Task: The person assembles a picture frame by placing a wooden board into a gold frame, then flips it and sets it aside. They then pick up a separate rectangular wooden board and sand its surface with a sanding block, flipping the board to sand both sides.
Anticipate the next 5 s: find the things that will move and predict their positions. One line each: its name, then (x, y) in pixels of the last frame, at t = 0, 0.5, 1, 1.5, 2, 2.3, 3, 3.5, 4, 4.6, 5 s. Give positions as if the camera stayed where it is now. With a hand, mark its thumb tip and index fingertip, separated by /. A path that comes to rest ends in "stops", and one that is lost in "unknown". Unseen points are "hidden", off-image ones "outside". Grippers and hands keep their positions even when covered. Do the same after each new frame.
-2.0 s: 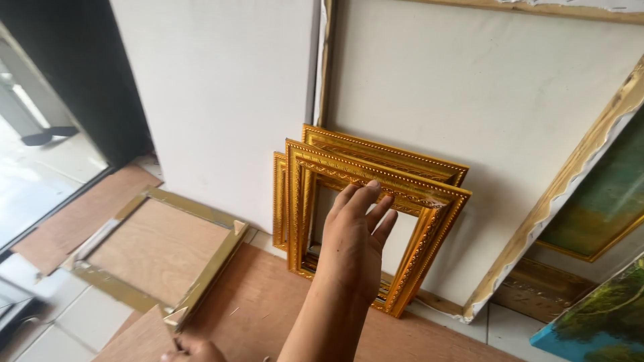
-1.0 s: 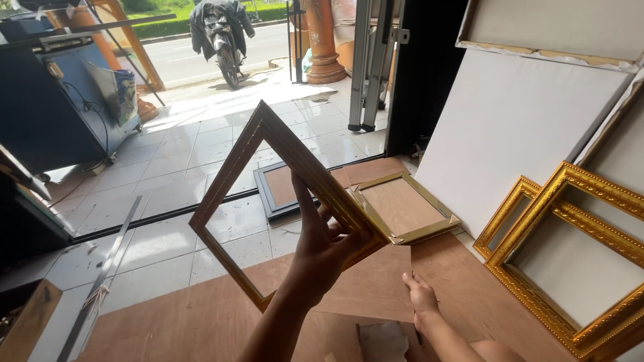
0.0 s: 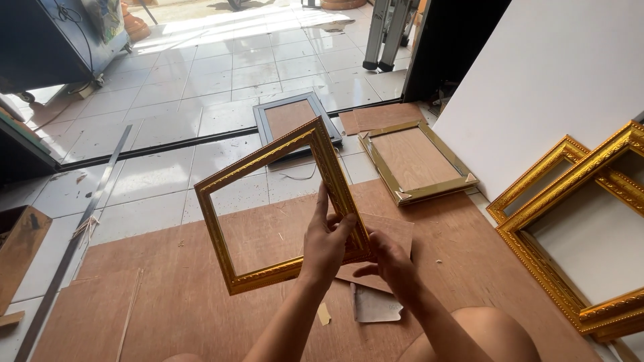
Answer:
small ornate gold picture frame: (277, 213) (314, 209) (306, 209) (301, 211) (350, 172) (323, 179) (248, 244) (302, 270) (313, 276) (310, 273) (309, 272)
rectangular plywood board: (364, 249) (364, 249) (364, 249) (364, 249) (364, 249) (359, 255) (366, 233) (342, 204) (308, 252) (305, 262) (305, 263)
left hand: (352, 217)/(323, 181) (349, 214)/(352, 217) (340, 234)/(330, 256) (344, 247)/(331, 269) (378, 211)/(364, 203) (277, 206)/(282, 207) (181, 274)/(211, 278) (227, 271)/(248, 285) (241, 276)/(255, 287) (246, 276)/(254, 279) (252, 275)/(254, 276)
right hand: (379, 232)/(353, 230) (368, 239)/(358, 235) (375, 242)/(356, 236) (394, 220)/(359, 238) (351, 256)/(345, 231) (401, 236)/(409, 231) (419, 226)/(417, 234) (397, 215)/(394, 211) (364, 236)/(363, 230) (361, 240)/(360, 232) (360, 241)/(360, 235)

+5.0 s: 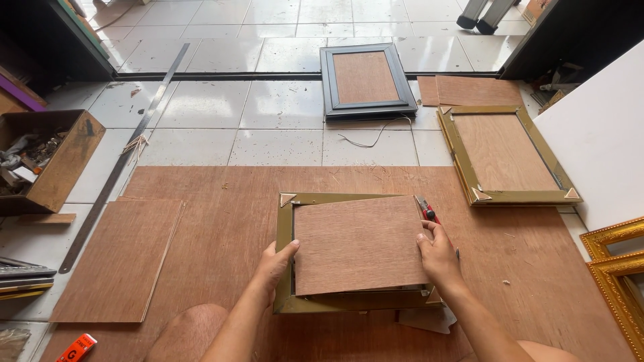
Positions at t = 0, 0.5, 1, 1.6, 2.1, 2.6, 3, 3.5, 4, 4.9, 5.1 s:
small ornate gold picture frame: (357, 252) (354, 251) (355, 251) (358, 249) (366, 252) (335, 207) (354, 234) (352, 231) (362, 233) (340, 230) (335, 228)
rectangular plywood board: (359, 245) (357, 245) (359, 247) (364, 249) (375, 253) (347, 208) (364, 231) (361, 233) (372, 236) (353, 239) (348, 237)
left hand: (297, 241)/(297, 240) (307, 253)/(294, 241) (306, 254)/(294, 243) (305, 253)/(294, 247) (314, 246)/(303, 237) (288, 224)/(277, 219) (275, 230)/(272, 219) (265, 222)/(266, 209) (293, 238)/(297, 240) (222, 232)/(239, 260) (216, 225)/(235, 256)
right hand: (421, 234)/(420, 225) (413, 238)/(414, 226) (409, 242)/(414, 231) (415, 236)/(413, 236) (424, 222)/(420, 230) (413, 224)/(420, 215) (450, 218)/(427, 200) (434, 219)/(427, 208) (437, 216)/(428, 210) (469, 214)/(425, 226) (445, 212)/(436, 240)

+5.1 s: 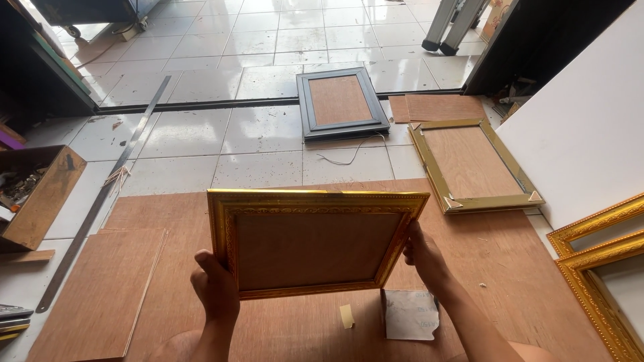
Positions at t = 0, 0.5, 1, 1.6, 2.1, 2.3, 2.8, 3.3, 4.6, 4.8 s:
small ornate gold picture frame: (314, 244) (321, 257) (328, 249) (353, 181) (471, 133) (465, 148) (465, 166) (464, 169) (469, 157) (469, 157)
rectangular plywood board: (314, 249) (321, 247) (328, 245) (354, 177) (472, 132) (467, 145) (467, 163) (466, 167) (469, 156) (469, 156)
left hand: (197, 249)/(217, 279) (185, 268)/(218, 280) (242, 243)/(259, 240) (258, 244)/(283, 237) (436, 238)/(440, 221) (453, 227)/(440, 200) (450, 231)/(437, 203) (448, 233)/(437, 204) (385, 293)/(395, 288) (370, 307)/(375, 294)
right hand: (417, 222)/(412, 248) (422, 218)/(384, 243) (411, 228)/(400, 241) (449, 192)/(436, 204) (497, 177)/(486, 184) (485, 177)/(473, 183) (481, 190)/(471, 197) (480, 197)/(470, 217) (467, 287)/(472, 308) (399, 318)/(394, 287)

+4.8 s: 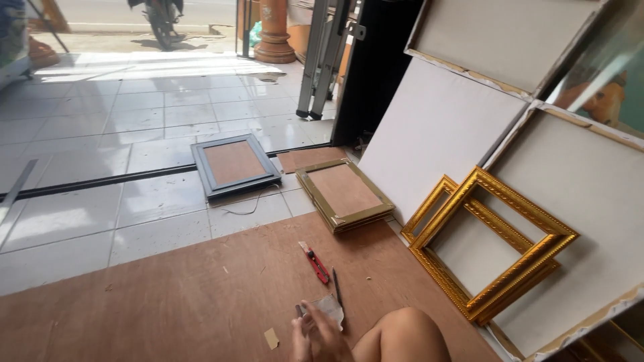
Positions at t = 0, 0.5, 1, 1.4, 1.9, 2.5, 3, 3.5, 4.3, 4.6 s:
rectangular plywood board: outside outside outside outside outside (195, 267) (274, 287) (258, 300) stops
left hand: (286, 326)/(290, 316) outside outside outside outside (121, 317)/(141, 332) (215, 316)/(227, 319) (205, 318)/(206, 322) (214, 324)/(211, 329) (215, 323)/(212, 329)
right hand: (310, 324)/(303, 302) (192, 349)/(185, 352) outside outside outside (300, 277)/(270, 281) (321, 290)/(319, 283) (307, 299)/(308, 307) stops

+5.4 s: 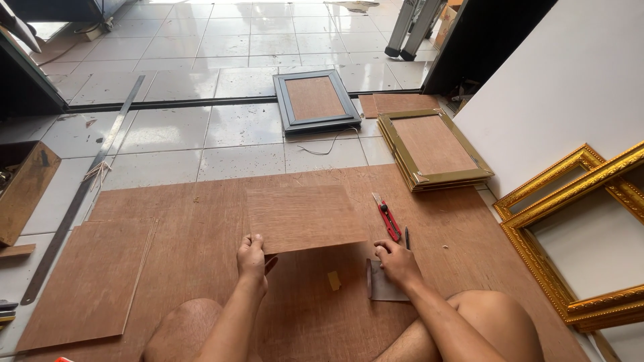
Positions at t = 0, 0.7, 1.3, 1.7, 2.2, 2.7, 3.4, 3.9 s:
rectangular plywood board: (305, 216) (292, 220) (309, 232) (305, 236) (292, 231) stops
gray sandpaper piece: (385, 283) (378, 281) (381, 248) (378, 239) (375, 221) (340, 201) (336, 194) (342, 209)
left hand: (258, 237)/(263, 236) (250, 239)/(257, 241) (263, 244)/(261, 248) (269, 245)/(248, 242) (336, 252)/(330, 234) (338, 260)/(327, 230) (339, 261)/(328, 230) (339, 261)/(331, 233)
right hand: (377, 248)/(372, 245) (363, 276)/(372, 261) (380, 257)/(375, 245) (381, 250)/(380, 235) (376, 242)/(372, 223) (329, 229)/(336, 210) (327, 221)/(333, 207) (333, 243)/(338, 227)

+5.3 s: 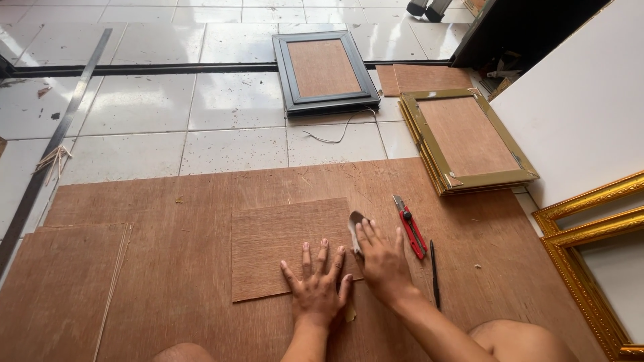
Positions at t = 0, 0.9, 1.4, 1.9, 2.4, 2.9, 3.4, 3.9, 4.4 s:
gray sandpaper piece: (360, 233) (365, 253) (352, 204) (353, 212) (366, 262) (377, 274) (374, 267) (362, 221) (372, 257)
right hand: (352, 249)/(355, 226) (352, 273)/(356, 247) (334, 217)/(342, 197) (336, 225)/(344, 205) (350, 282)/(355, 255) (359, 295)/(367, 267) (386, 292)/(364, 259) (371, 241)/(353, 214) (383, 286)/(363, 248)

